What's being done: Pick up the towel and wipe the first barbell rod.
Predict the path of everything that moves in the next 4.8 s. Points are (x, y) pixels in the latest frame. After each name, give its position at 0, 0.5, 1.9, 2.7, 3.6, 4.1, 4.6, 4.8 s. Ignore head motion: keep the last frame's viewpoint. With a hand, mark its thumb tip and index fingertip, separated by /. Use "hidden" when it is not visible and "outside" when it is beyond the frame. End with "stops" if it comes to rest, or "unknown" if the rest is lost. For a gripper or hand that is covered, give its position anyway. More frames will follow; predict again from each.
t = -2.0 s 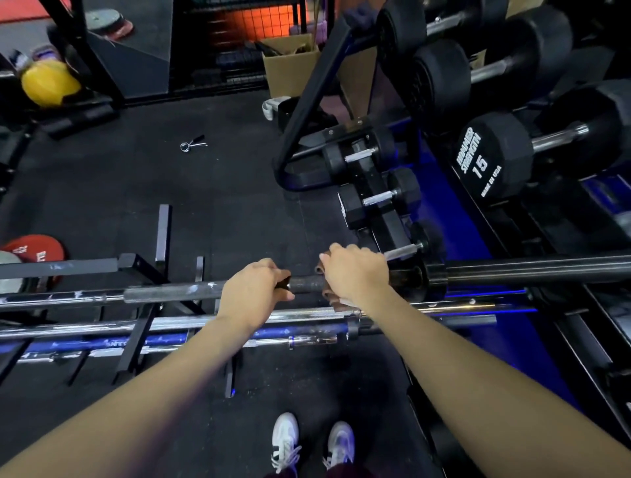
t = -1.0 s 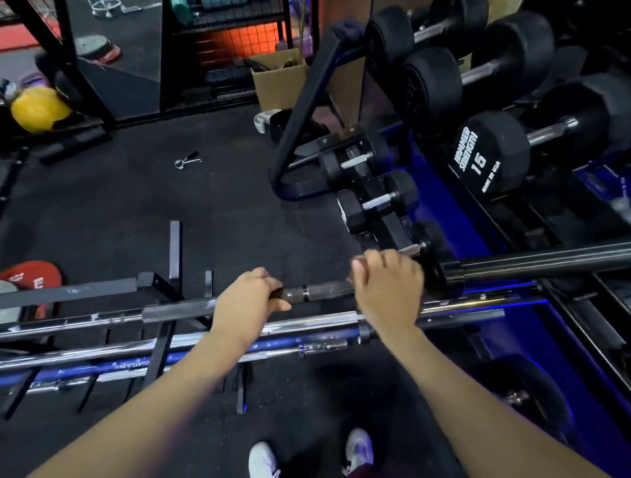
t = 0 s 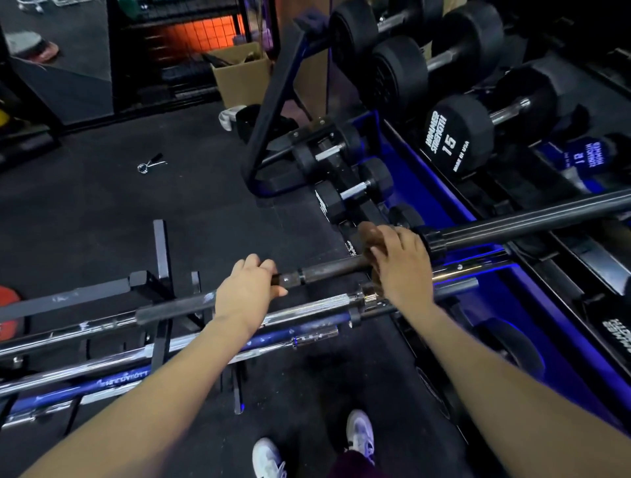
brown towel: (375, 251) (379, 253) (331, 264) (331, 266) (349, 261) (360, 256) (375, 254) (370, 253)
left hand: (286, 282)/(274, 270) (289, 286)/(276, 271) (287, 283)/(273, 267) (287, 280)/(273, 265) (286, 284)/(274, 268) (288, 285)/(275, 270) (294, 281)/(280, 266) (310, 282)/(300, 261)
right hand: (378, 249)/(386, 233) (382, 250)/(388, 233) (314, 258)/(326, 249) (329, 284)/(332, 243) (351, 275)/(357, 250) (363, 261)/(373, 251) (383, 266)/(389, 246) (361, 266)/(378, 245)

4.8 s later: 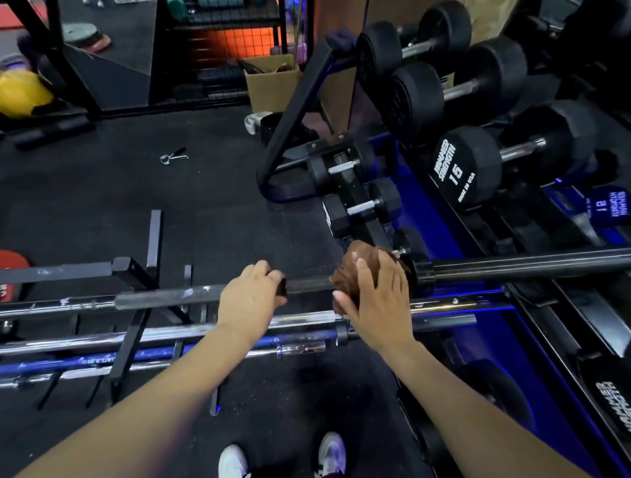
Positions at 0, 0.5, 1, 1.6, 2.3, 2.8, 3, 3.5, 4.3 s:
brown towel: (353, 272) (359, 272) (368, 273) (362, 265) (341, 271) (307, 266) (346, 263) (315, 266) (283, 271)
left hand: (288, 292)/(283, 269) (284, 289)/(281, 270) (285, 290)/(282, 270) (283, 291)/(282, 269) (284, 290)/(284, 269) (287, 291)/(281, 277) (282, 291)/(282, 270) (250, 293)/(255, 270) (251, 292)/(253, 276)
right hand: (342, 284)/(364, 264) (357, 289)/(367, 271) (377, 309)/(382, 281) (368, 280)/(373, 257) (313, 274)/(336, 262) (307, 287)/(306, 267) (352, 285)/(343, 258) (325, 287)/(311, 262) (280, 273)/(283, 267)

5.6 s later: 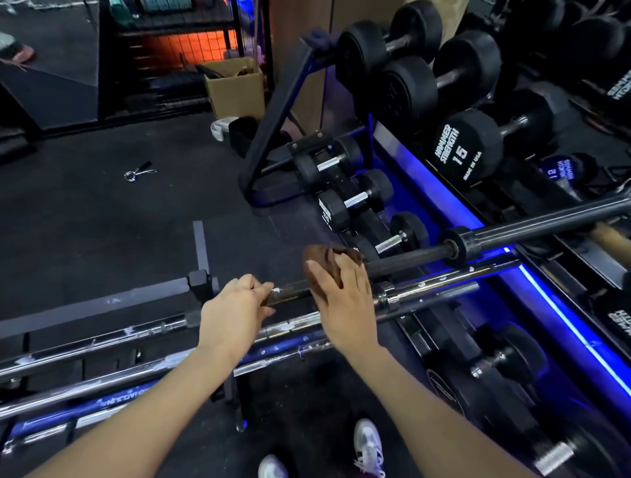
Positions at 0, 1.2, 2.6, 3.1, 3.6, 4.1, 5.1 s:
brown towel: (323, 266) (276, 280) (280, 282) (249, 294) (233, 296) (236, 299) (240, 286)
left hand: (274, 298)/(275, 271) (224, 350)/(243, 302) (230, 346)/(241, 308) (197, 329)/(184, 308) (200, 325)/(193, 313) (197, 321)/(190, 306) (197, 316)/(192, 300)
right hand: (316, 288)/(314, 266) (270, 287)/(273, 268) (286, 326)/(273, 283) (238, 274)/(252, 268) (229, 279)/(240, 276) (229, 313)/(238, 295) (270, 330)/(239, 298)

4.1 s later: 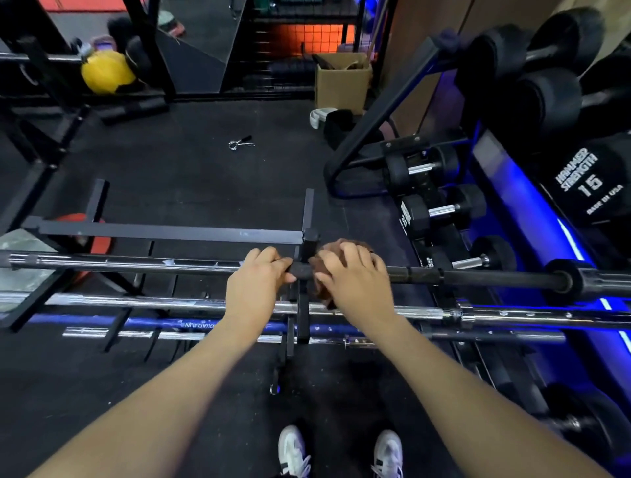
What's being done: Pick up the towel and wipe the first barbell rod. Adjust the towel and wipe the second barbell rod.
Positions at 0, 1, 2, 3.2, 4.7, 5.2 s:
brown towel: (329, 264) (336, 254) (361, 260) (416, 279) (582, 267) (562, 276)
left hand: (293, 273)/(289, 259) (295, 269)/(292, 255) (292, 267)/(285, 259) (413, 229)/(421, 256) (561, 228)/(557, 230) (557, 267)/(553, 237)
right hand: (323, 274)/(330, 262) (351, 301)/(333, 264) (376, 305)/(355, 266) (430, 292)/(406, 256) (585, 172)/(575, 185) (581, 182)/(571, 208)

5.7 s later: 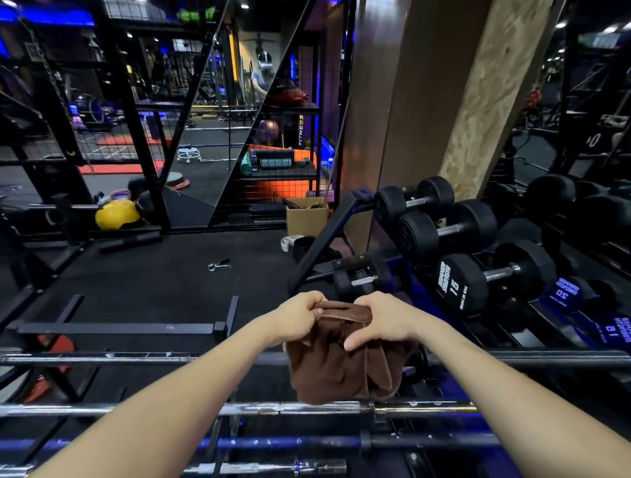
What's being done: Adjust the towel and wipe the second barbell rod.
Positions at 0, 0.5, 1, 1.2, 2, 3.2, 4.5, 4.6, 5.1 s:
brown towel: (343, 355) (339, 350) (356, 335) (359, 346) (354, 343) (323, 338) (278, 341) (279, 344) (270, 345)
left hand: (323, 306)/(328, 315) (320, 338)/(312, 319) (337, 347)/(336, 330) (319, 328)/(322, 321) (337, 305)/(350, 340) (330, 293)/(330, 303) (246, 383)/(250, 362) (243, 391)/(247, 366) (240, 387)/(249, 362)
right hand: (342, 348)/(358, 330) (355, 333)/(362, 331) (354, 305)/(350, 302) (358, 330)/(357, 318) (385, 282)/(337, 317) (326, 306)/(322, 311) (278, 340)/(289, 341) (271, 363)/(283, 346) (265, 359)/(273, 342)

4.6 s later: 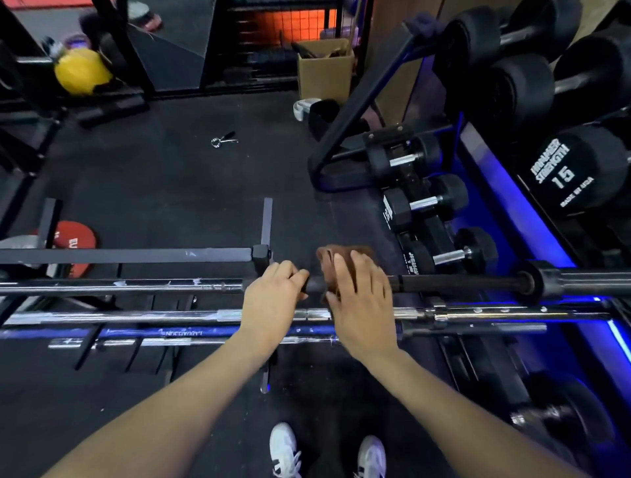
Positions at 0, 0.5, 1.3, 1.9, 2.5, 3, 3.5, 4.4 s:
brown towel: (340, 265) (329, 267) (311, 274) (310, 269) (279, 278) (281, 276) (308, 281) (294, 272)
left hand: (298, 317)/(300, 290) (293, 312)/(301, 285) (254, 309)/(252, 283) (249, 283)/(250, 271) (252, 288)/(248, 279) (246, 282)/(247, 279) (252, 282)/(249, 275) (249, 283)/(250, 273)
right hand: (335, 291)/(343, 266) (325, 286)/(332, 262) (312, 267)/(317, 264) (290, 303)/(299, 272) (284, 273)/(294, 268) (275, 288)/(284, 268) (303, 295)/(304, 273) (310, 260)/(310, 248)

